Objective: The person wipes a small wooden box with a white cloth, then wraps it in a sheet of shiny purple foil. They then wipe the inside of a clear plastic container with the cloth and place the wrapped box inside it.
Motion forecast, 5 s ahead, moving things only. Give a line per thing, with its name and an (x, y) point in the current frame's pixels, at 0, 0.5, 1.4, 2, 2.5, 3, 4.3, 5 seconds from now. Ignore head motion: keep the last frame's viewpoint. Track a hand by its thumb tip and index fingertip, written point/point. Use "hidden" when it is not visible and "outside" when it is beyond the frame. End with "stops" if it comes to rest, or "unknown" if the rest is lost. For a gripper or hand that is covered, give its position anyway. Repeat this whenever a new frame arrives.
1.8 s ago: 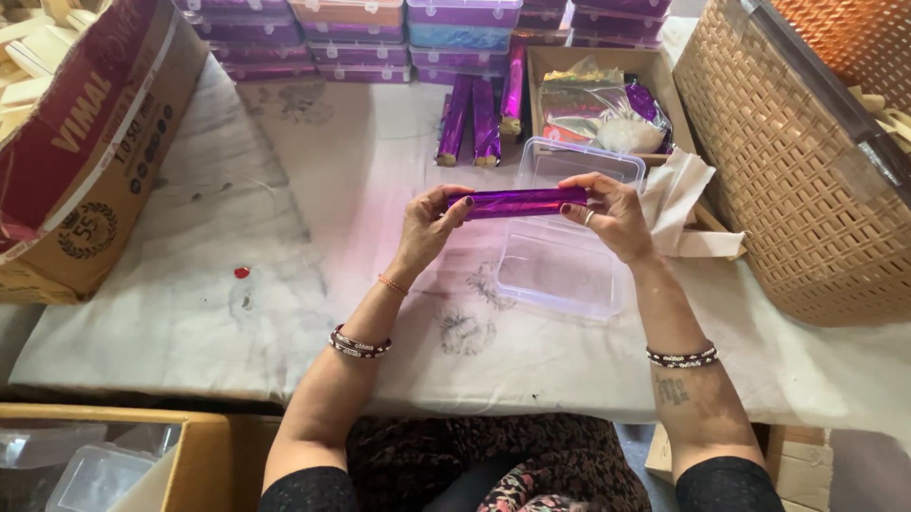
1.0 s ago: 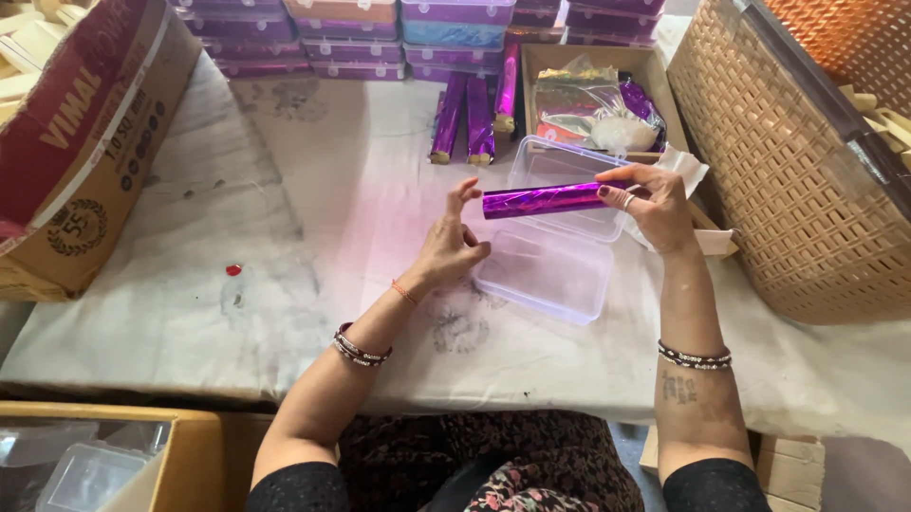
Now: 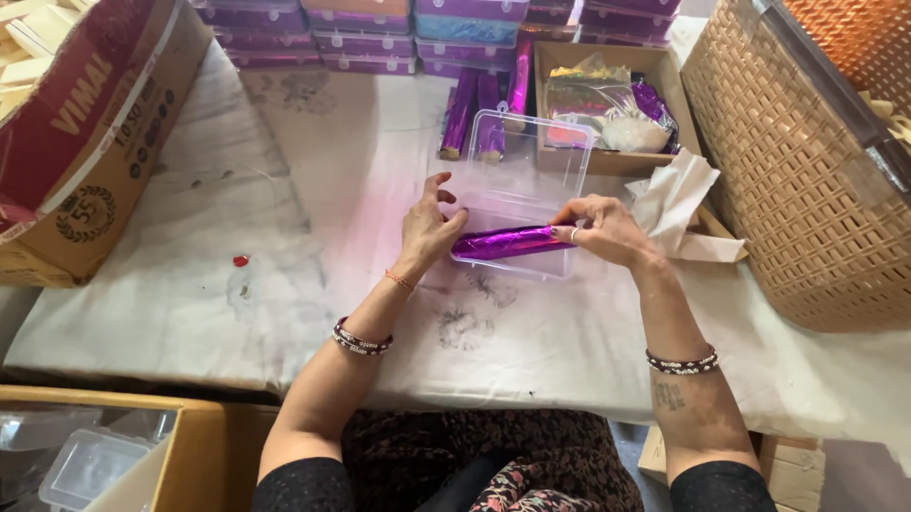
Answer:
purple foil-wrapped box: (512, 242) (515, 246) (530, 241) (526, 249) (522, 254) (521, 254) (518, 262) (537, 273)
clear plastic hinged container: (522, 199) (522, 201) (527, 198) (524, 201) (525, 203) (522, 202) (526, 205) (547, 215)
left hand: (463, 213)/(443, 172) (458, 210)/(446, 172) (472, 209)/(456, 174) (471, 212)/(462, 178) (471, 211)/(463, 180) (469, 208)/(461, 179) (469, 210)/(459, 176) (490, 222)/(481, 178)
right hand: (557, 234)/(555, 223) (557, 245)/(556, 236) (578, 237)/(575, 231) (573, 241)/(572, 231) (569, 253)/(572, 239) (564, 253)/(568, 241) (507, 278)/(515, 249) (591, 188)/(612, 169)

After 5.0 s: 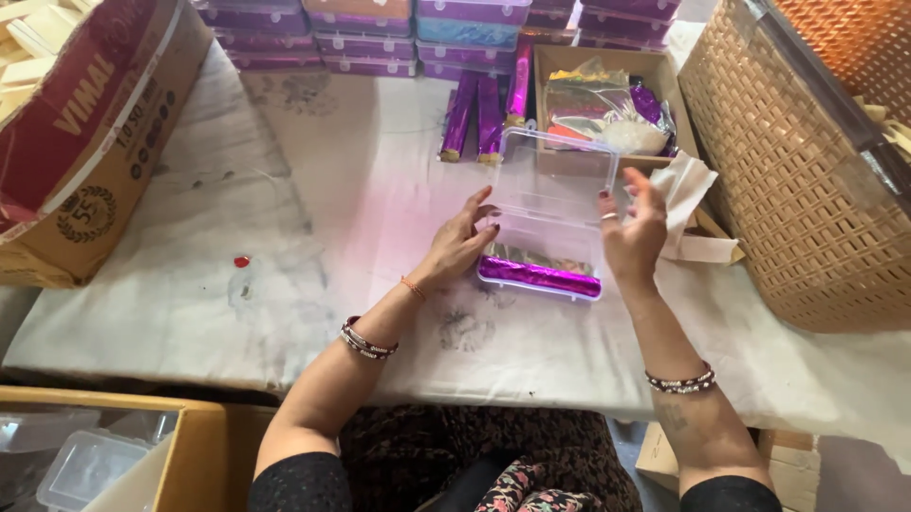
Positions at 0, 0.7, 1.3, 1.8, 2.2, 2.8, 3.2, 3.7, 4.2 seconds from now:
purple foil-wrapped box: (539, 277) (570, 255) (574, 258) (561, 259) stops
clear plastic hinged container: (549, 220) (593, 199) stops
purple foil-wrapped box: (490, 118) (490, 118) (497, 118) (465, 168) (513, 182) (531, 222) (538, 229) (540, 220) (540, 219)
left hand: (493, 227)/(484, 184) (502, 192)/(483, 154) (503, 157)/(472, 117) (449, 199)/(418, 167) (470, 209)/(455, 168) (485, 239)/(486, 184) (490, 240)/(487, 180) (491, 237)/(498, 217) (484, 231)/(475, 222)
right hand: (593, 194)/(614, 176) (669, 180)/(689, 171) (669, 179)/(698, 168) (672, 184)/(708, 170) (578, 215)/(604, 192) (559, 239)/(566, 212) (552, 247)/(573, 195) (555, 235)/(575, 205) (564, 235)/(574, 205)

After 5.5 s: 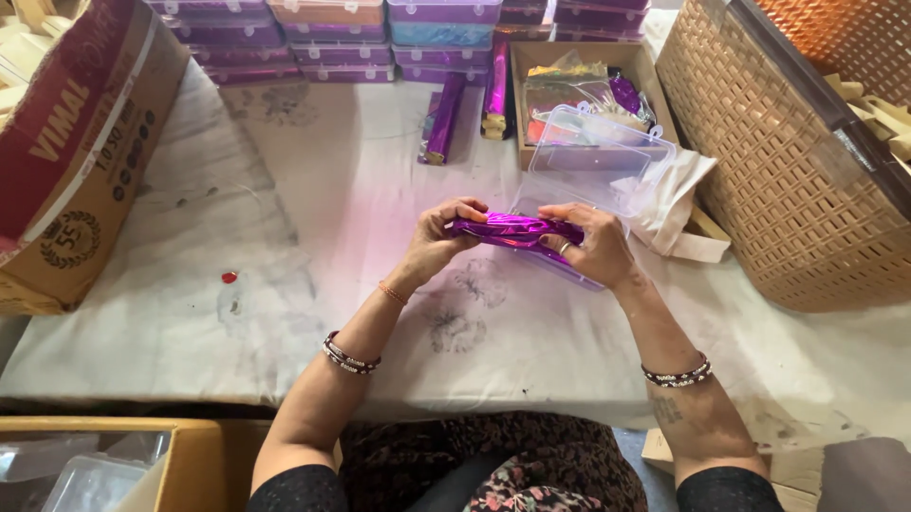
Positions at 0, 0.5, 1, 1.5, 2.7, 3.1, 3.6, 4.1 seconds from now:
purple foil-wrapped box: (552, 256) (552, 256) (552, 256) (543, 254) stops
clear plastic hinged container: (582, 192) (582, 192) (580, 189) (558, 193) (542, 192) stops
purple foil-wrapped box: (517, 230) (542, 205) (561, 204) (551, 217) (536, 230) stops
purple foil-wrapped box: (443, 118) (443, 118) (443, 118) (443, 118) (443, 118) (447, 117) (450, 140) (420, 217)
left hand: (480, 240)/(483, 223) (473, 224)/(470, 187) (506, 250)/(504, 224) (493, 256)/(486, 247) (450, 207)/(445, 187) (455, 150)/(437, 130) (438, 167)/(430, 154) (383, 242)/(388, 220)
right hand: (544, 240)/(543, 211) (572, 220)/(567, 197) (587, 216)/(587, 197) (579, 226)/(580, 209) (596, 185)/(597, 187) (604, 183)/(600, 185) (597, 186)/(597, 186) (595, 186)/(598, 190)

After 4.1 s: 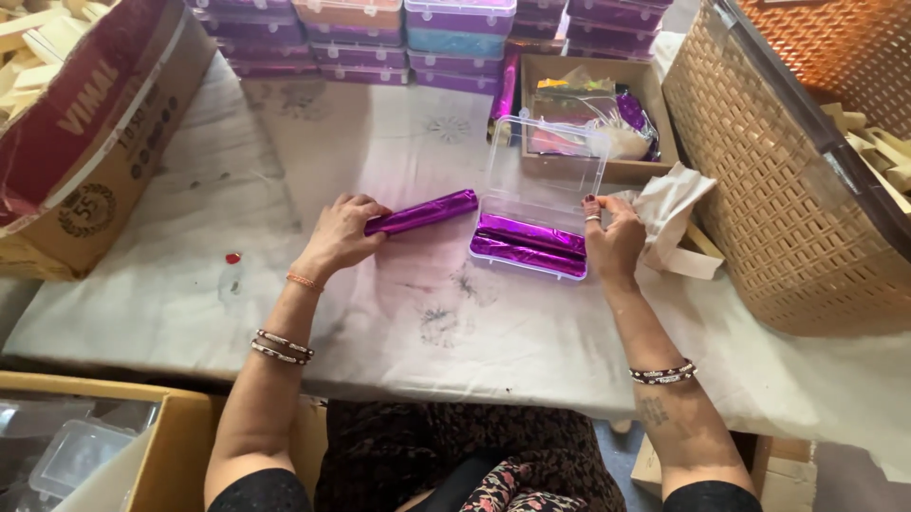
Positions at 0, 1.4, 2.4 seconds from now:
purple foil-wrapped box: (419, 215) (417, 201) (481, 248)
left hand: (380, 235)/(387, 215) (416, 221)/(408, 198) (454, 252)/(467, 242)
right hand: (589, 198)/(592, 202) (584, 201)/(586, 205) (515, 264)/(511, 236)

